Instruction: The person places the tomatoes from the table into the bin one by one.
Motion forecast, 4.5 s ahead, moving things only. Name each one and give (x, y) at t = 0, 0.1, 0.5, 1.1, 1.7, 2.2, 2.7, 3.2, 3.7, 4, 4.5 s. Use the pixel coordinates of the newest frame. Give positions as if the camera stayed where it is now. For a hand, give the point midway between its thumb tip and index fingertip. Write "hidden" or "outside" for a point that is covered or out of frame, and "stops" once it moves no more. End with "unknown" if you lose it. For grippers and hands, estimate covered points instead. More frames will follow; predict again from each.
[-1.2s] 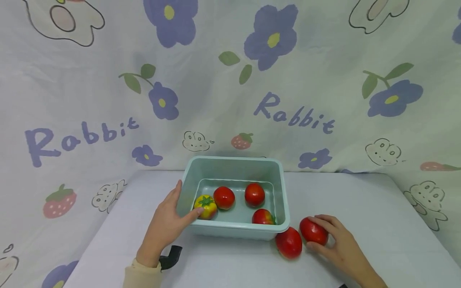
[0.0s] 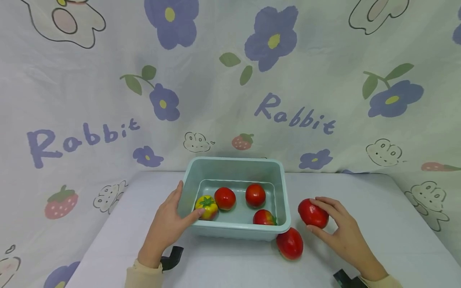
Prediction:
red tomato: (313, 214) (312, 212) (307, 205) (304, 198) (295, 193) (281, 190) (270, 188) (267, 194) (264, 199) stops
right hand: (302, 216) (301, 214) (297, 206) (295, 200) (285, 195) (271, 192) (259, 192) (259, 193) (275, 194) (283, 197) (289, 211)

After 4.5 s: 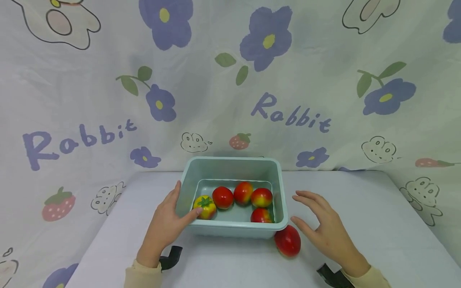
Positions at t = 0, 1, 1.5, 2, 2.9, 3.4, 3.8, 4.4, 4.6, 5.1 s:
red tomato: (287, 241) (287, 241) (287, 241) (288, 242) (301, 228) (304, 215) (308, 205) (299, 197) (294, 195) (281, 193)
right hand: (286, 209) (286, 233) (284, 239) (279, 246) (293, 232) (298, 219) (302, 208) (294, 200) (288, 197) (273, 195)

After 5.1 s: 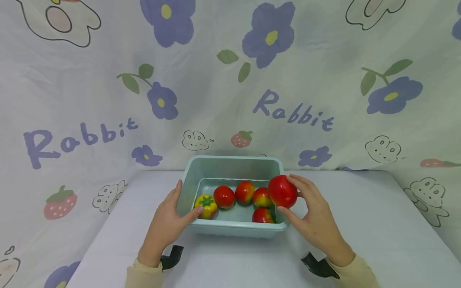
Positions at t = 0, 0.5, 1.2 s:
red tomato: (283, 192) (266, 193) (251, 201)
right hand: (275, 195) (258, 195) (245, 197)

